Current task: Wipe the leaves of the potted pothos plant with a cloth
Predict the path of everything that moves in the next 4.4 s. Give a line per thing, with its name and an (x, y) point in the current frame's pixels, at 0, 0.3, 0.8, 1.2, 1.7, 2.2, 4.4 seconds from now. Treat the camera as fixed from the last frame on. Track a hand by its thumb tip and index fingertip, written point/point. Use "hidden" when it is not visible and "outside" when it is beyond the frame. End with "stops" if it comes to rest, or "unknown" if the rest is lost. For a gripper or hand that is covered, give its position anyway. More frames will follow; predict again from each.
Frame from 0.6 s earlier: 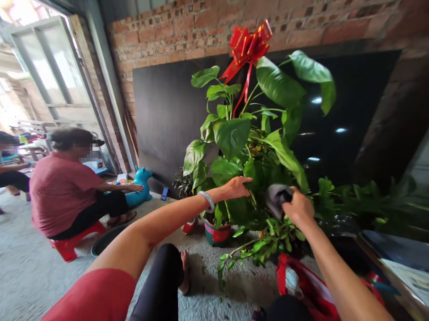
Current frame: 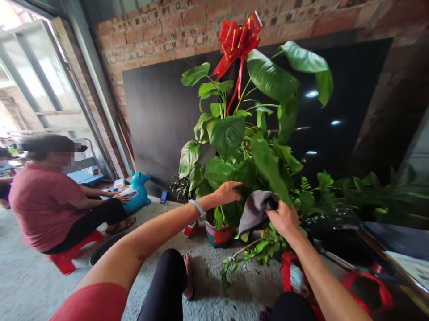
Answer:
gray and yellow cleaning cloth: (257, 210) (269, 179) (264, 193) (256, 214) (251, 230) (215, 221) (205, 213)
left hand: (240, 199)/(244, 185) (241, 205)/(248, 193) (221, 219)/(230, 209) (231, 232)/(239, 221) (222, 236)/(225, 220) (212, 230)/(212, 225) (198, 218)/(199, 201)
right hand: (269, 199)/(269, 197) (273, 189)/(276, 183) (266, 202)/(273, 195) (261, 218)/(265, 209) (257, 230)/(258, 220) (231, 243)/(230, 235) (245, 221)/(244, 219)

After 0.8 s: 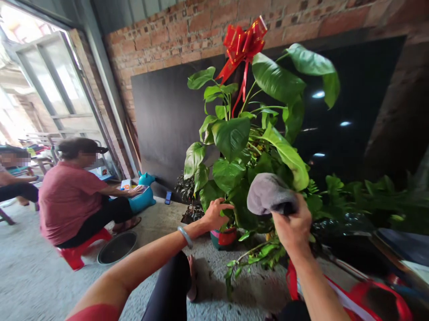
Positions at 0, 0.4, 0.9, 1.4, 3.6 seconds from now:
gray and yellow cleaning cloth: (269, 195) (261, 216) (256, 232) (219, 222) (210, 214)
left hand: (226, 221)/(234, 210) (235, 234)/(243, 223) (226, 237)/(229, 222) (217, 231)/(217, 226) (202, 218)/(203, 202)
right hand: (271, 204)/(278, 197) (266, 221)/(270, 211) (262, 233)/(263, 222) (236, 245)/(234, 237) (249, 224)/(248, 221)

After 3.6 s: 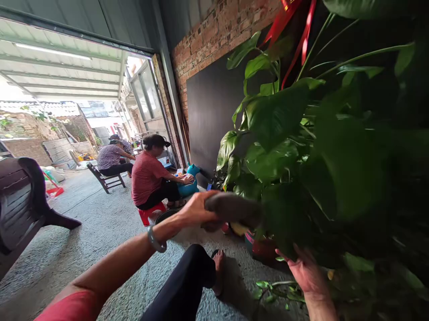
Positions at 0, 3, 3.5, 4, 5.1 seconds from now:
gray and yellow cleaning cloth: (232, 211) (371, 287) (412, 268) (353, 256) (344, 239)
left hand: (222, 214)/(227, 196) (326, 282)/(329, 246) (352, 267)/(352, 224) (313, 258)/(318, 225) (316, 262)/(316, 219)

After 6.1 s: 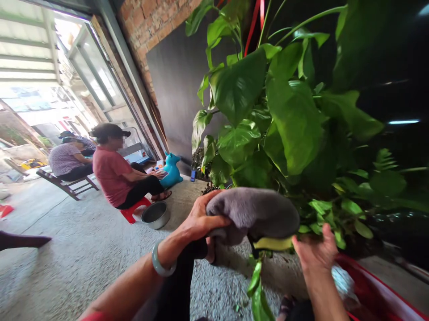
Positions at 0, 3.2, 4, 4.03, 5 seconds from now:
gray and yellow cleaning cloth: (253, 216) hidden (265, 193) (266, 201) (347, 180)

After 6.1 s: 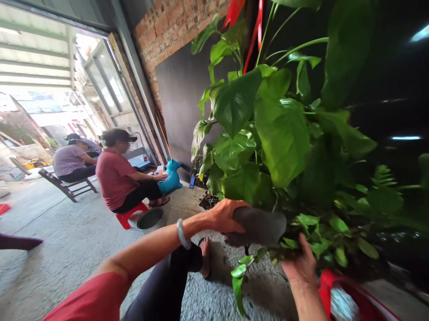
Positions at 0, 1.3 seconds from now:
gray and yellow cleaning cloth: (258, 226) (200, 193)
left hand: (243, 229)/(252, 210) (193, 201)/(193, 184)
right hand: (297, 232)/(292, 228) (286, 229)/(281, 224)

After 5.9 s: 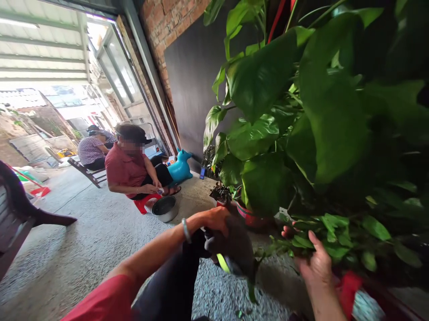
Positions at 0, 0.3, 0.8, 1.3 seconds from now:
gray and yellow cleaning cloth: (231, 247) (269, 160) (283, 171) (380, 230)
left hand: (226, 234)/(231, 226) (247, 184)/(247, 161) (267, 186)/(271, 167) (329, 224)/(335, 187)

